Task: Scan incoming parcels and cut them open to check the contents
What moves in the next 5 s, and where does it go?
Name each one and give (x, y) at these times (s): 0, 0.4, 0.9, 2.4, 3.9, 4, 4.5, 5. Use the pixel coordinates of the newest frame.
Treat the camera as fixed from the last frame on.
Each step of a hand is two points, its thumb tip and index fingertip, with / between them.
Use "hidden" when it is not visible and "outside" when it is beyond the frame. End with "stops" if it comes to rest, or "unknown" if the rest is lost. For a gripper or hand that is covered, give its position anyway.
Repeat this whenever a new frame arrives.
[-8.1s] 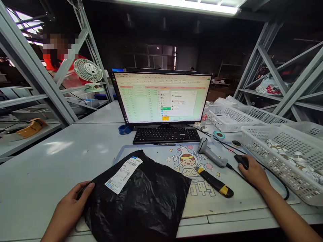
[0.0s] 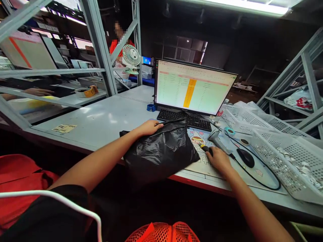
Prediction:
black plastic mailer bag: (160, 151) (155, 154) (142, 146) (175, 144) hidden hidden hidden hidden
black and yellow utility knife: (207, 149) (212, 155) stops
white and yellow bag with beige garment: hidden hidden (158, 141) hidden (164, 146) (164, 147) (155, 144) (181, 140)
left hand: (164, 125)/(161, 126) (167, 126)/(164, 129) (144, 108)/(143, 108) (184, 171)/(187, 155) (151, 140)/(152, 140) (149, 144)/(151, 148) (196, 157)/(197, 153) (155, 128)/(156, 127)
right hand: (208, 151)/(211, 149) (173, 140)/(172, 135) (162, 168)/(170, 176) unknown

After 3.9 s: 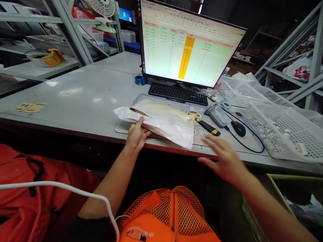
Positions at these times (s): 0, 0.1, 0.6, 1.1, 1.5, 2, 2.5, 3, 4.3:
white and yellow bag with beige garment: (159, 122) (159, 123) (149, 119) (179, 112) (173, 112) (173, 138) (169, 138) (167, 104) (104, 116)
left hand: (144, 116)/(145, 116) (142, 120)/(145, 125) (195, 130)/(196, 126) (146, 99)/(147, 97) (144, 105)/(140, 86) (166, 109)/(161, 113) (170, 111)/(162, 114) (116, 73)/(146, 87) (76, 85)/(51, 90)
right hand: (197, 154)/(196, 139) (190, 146)/(184, 140) (189, 129)/(187, 129) (221, 105)/(220, 105) (214, 103)/(213, 108) (221, 133)/(220, 120) (186, 146)/(175, 139) (211, 73)/(203, 73) (198, 115)/(197, 115)

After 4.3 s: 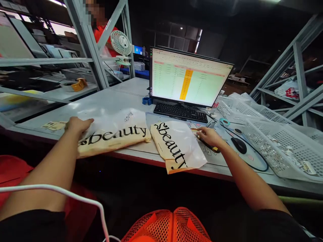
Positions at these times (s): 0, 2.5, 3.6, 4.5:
gray barcode scanner: (218, 129) (221, 126) (213, 129) (216, 136)
white and yellow bag with beige garment: (114, 133) (150, 108) (162, 131) (132, 126)
flat white and yellow beauty bag: (177, 145) hidden (136, 133) (163, 131)
left hand: (98, 108)/(77, 112) (134, 113)/(136, 115) (183, 150)/(180, 127) (141, 132)/(142, 127)
right hand: (199, 132)/(197, 132) (221, 137)/(222, 138) (214, 134)/(216, 131) (160, 143)/(168, 122)

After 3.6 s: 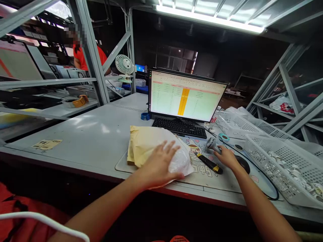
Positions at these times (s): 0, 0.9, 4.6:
gray barcode scanner: (213, 146) (216, 153) (216, 153)
white and yellow bag with beige garment: (159, 151) (128, 147) hidden
flat white and yellow beauty bag: (131, 155) (160, 151) hidden
left hand: (181, 174)/(178, 147) (136, 154)/(138, 147) unknown
right hand: (214, 151)/(216, 148) (157, 163)/(166, 139) (189, 136)/(189, 133)

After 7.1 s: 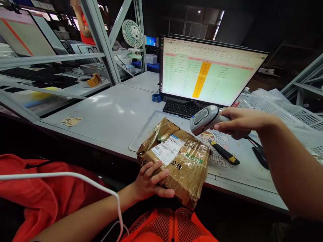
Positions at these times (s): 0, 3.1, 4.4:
gray barcode scanner: hidden (230, 126) (209, 133)
taped cardboard box: (174, 160) (176, 157) (166, 137)
left hand: (172, 188)/(177, 193) (162, 126)/(155, 132) (149, 111)/(142, 121)

